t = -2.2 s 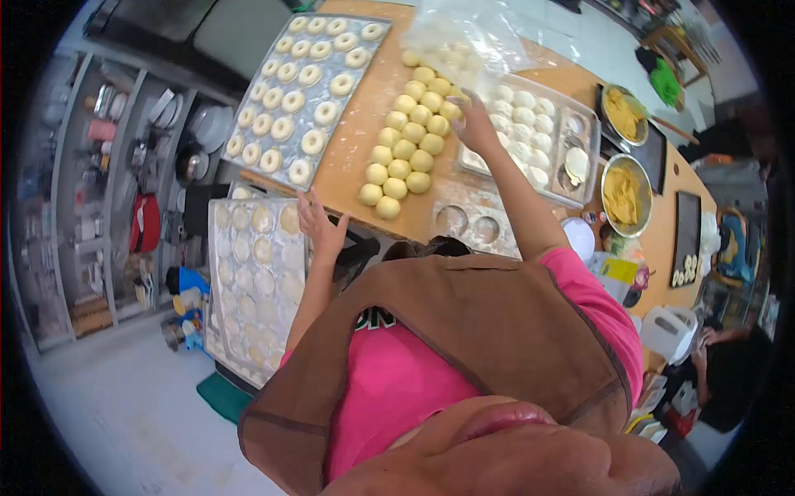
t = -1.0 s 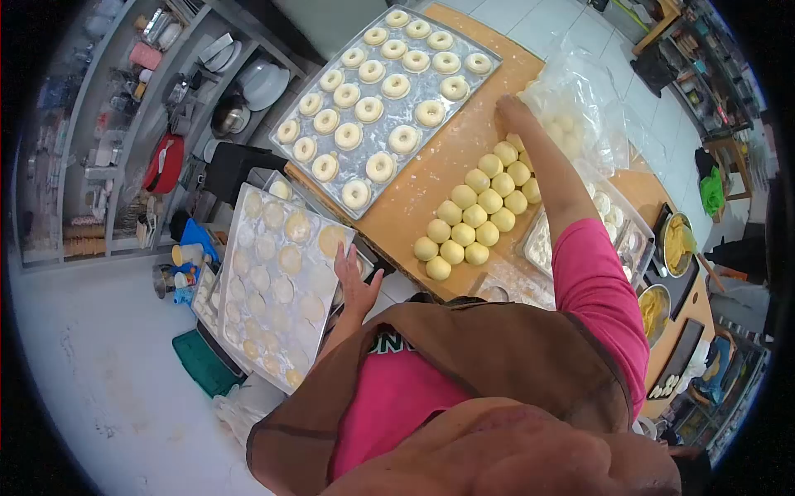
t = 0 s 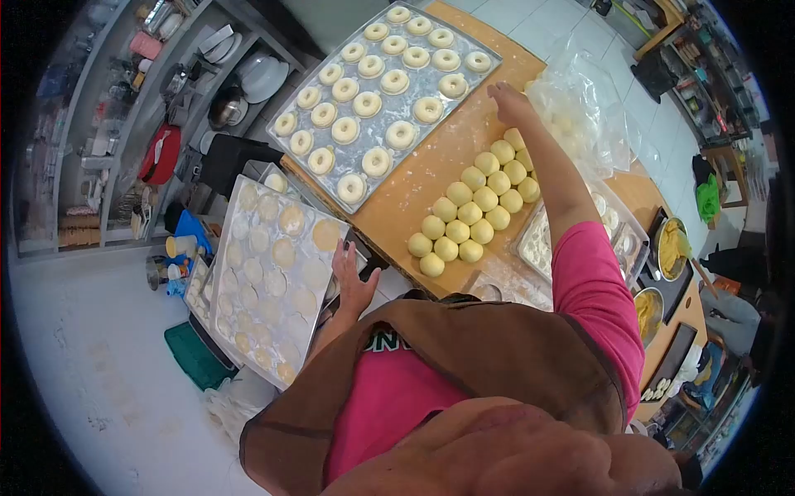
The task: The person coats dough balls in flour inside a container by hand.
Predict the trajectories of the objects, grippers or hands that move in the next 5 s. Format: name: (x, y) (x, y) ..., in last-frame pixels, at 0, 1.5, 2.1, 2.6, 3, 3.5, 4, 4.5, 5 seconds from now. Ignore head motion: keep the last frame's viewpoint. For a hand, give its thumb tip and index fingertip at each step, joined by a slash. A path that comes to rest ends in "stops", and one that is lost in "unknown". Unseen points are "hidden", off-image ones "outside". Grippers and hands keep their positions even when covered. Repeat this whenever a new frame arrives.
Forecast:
dough ball: (499, 99) (553, 240) (545, 235) (547, 248) (544, 244) (537, 239) (538, 244) (558, 241) (558, 239)
left hand: (377, 268)/(352, 240) (413, 307)/(396, 277) (415, 307)/(400, 278) (416, 310)/(403, 282) (409, 314)/(395, 290) (413, 311)/(401, 284) (411, 309)/(399, 283) (411, 297)/(402, 270) (409, 190)/(393, 179)
right hand: (506, 105)/(494, 93) (553, 240)/(552, 230) (546, 234)/(543, 227) (553, 256)/(547, 243) (546, 252)/(548, 235) (553, 257)/(548, 250) (544, 254)/(544, 235) (560, 251)/(569, 236) (560, 204)/(567, 187)

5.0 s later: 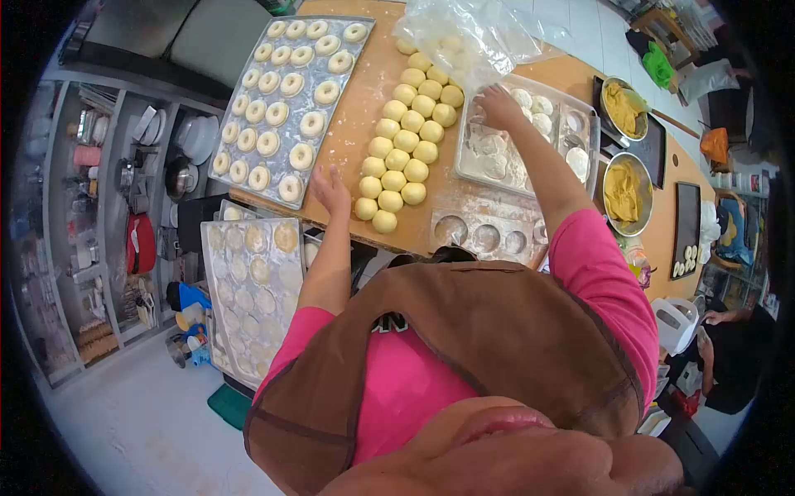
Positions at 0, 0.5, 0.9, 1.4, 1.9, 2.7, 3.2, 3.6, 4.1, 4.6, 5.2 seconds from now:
dough ball: hidden (405, 44) (405, 44) (405, 44) (405, 44) (405, 44) (405, 44) (403, 42) (400, 42) (399, 41) (382, 30)
left hand: (332, 164)/(316, 163) (333, 167)/(330, 171) stops
right hand: (478, 112)/(477, 94) (490, 111)/(485, 102) (488, 141)/(488, 133) (472, 116)/(481, 108) (478, 152)/(475, 147) (488, 106)/(482, 100) (387, 87)/(379, 75) (397, 48)/(386, 37) (389, 49)/(388, 41) (398, 47)/(388, 39) (384, 34)/(368, 24)

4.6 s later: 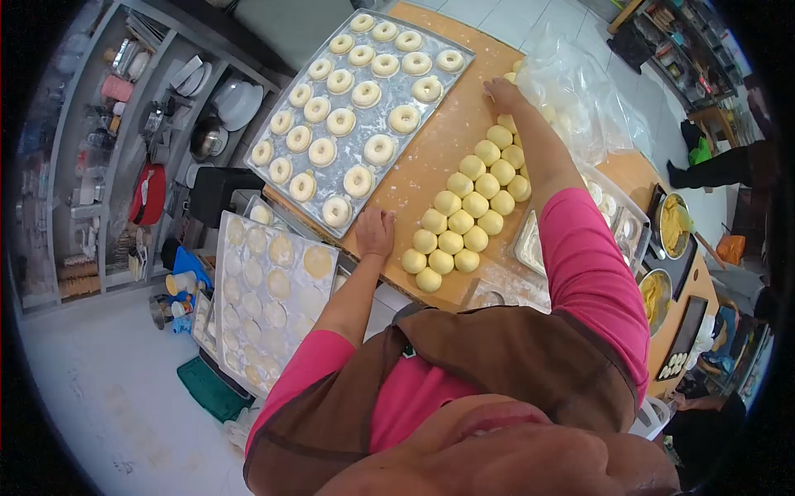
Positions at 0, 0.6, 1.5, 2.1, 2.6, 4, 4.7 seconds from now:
dough ball: (496, 89) (488, 74) (564, 218) (548, 209) (548, 209) (552, 189) (554, 185)
right hand: (493, 96)/(484, 83) (488, 80)/(474, 61) (559, 219)/(569, 202) (560, 205)/(558, 193) (520, 253)/(523, 242) (557, 195)/(552, 176) (558, 190)/(561, 172)

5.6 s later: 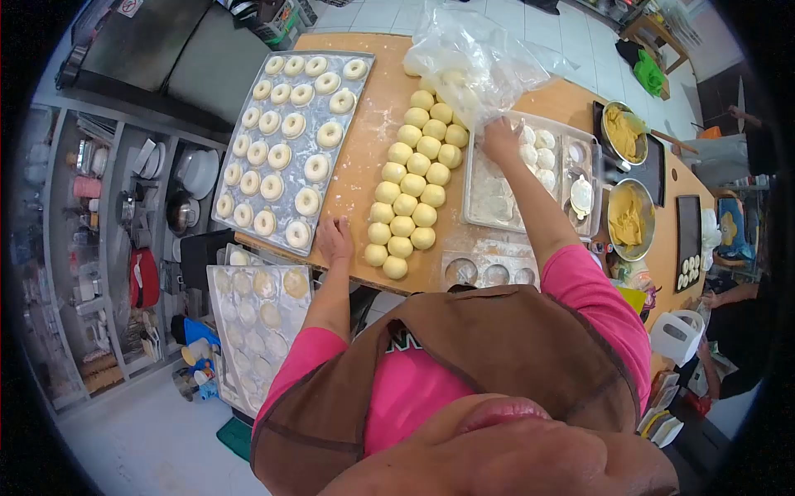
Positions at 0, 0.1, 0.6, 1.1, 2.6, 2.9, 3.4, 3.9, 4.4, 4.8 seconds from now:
dough ball: hidden hidden hidden hidden (408, 67) (405, 64) (411, 61) (412, 63) (412, 60) (394, 54)
right hand: (486, 138)/(489, 126) (486, 140)/(489, 127) (476, 199)/(474, 193) (500, 151)/(494, 144) (393, 120)/(383, 106) (394, 69)/(393, 59) (403, 64)/(402, 58) (402, 66)/(400, 58) (406, 65)/(400, 55) (394, 57)/(383, 48)

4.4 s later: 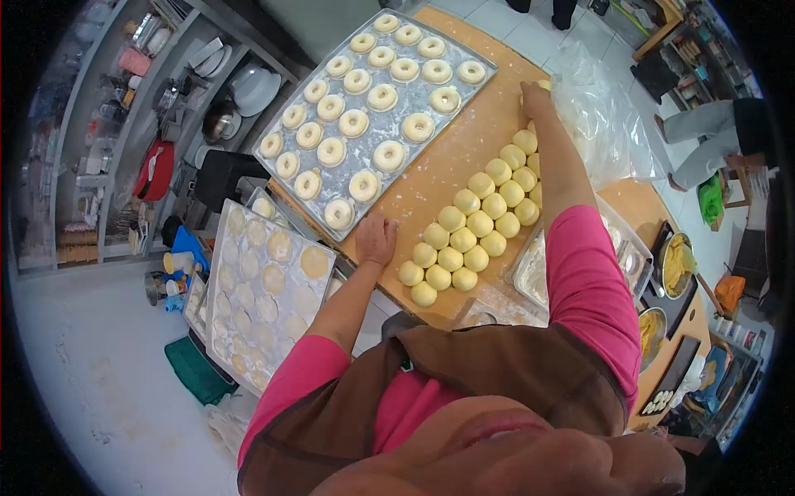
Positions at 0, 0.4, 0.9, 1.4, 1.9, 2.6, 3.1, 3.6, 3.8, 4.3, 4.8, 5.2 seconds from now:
dough ball: (532, 94) (522, 82) (565, 194) (540, 261) (533, 261) (539, 256) (554, 232) (554, 234) (554, 234) (552, 234) (558, 221) (560, 222)
right hand: (525, 96)/(523, 82) (522, 85)/(515, 70) (568, 200)/(581, 174) (546, 271)/(542, 257) (548, 233)/(549, 225) (539, 269)/(535, 256) (552, 246)/(558, 221) (542, 266)/(538, 256) (528, 274)/(529, 265) (557, 237)/(558, 225) (562, 228)/(565, 207) (569, 225)/(576, 206)

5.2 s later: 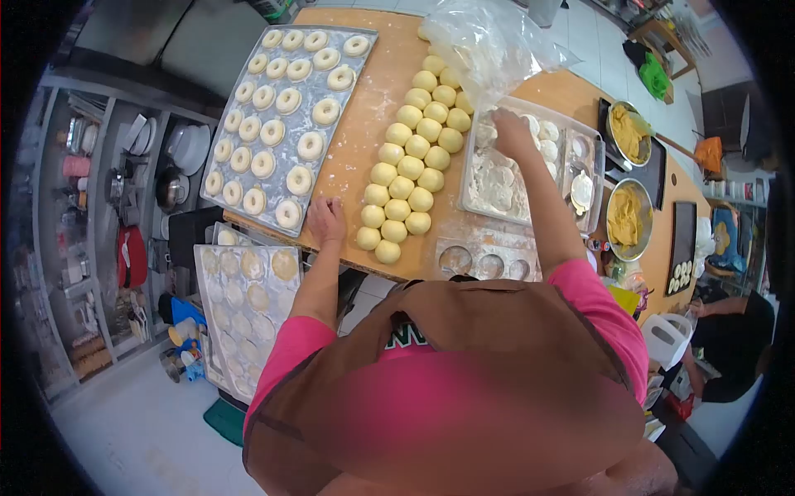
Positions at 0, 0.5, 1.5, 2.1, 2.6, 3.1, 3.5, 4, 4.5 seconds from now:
clear plastic sheet: (492, 52) (492, 52) (476, 28) (498, 24) outside outside (630, 37) (569, 391) (154, 439)
left hand: (336, 195)/(329, 199) (333, 196)/(327, 201) (335, 196)/(328, 200) (335, 196)/(329, 201) (335, 196)/(328, 201) (350, 168)/(312, 155) (474, 48)/outside (191, 6)/outside unknown
right hand: (494, 133)/(493, 114) (393, 54)/(383, 41) (394, 15)/(389, 3) outside outside unknown

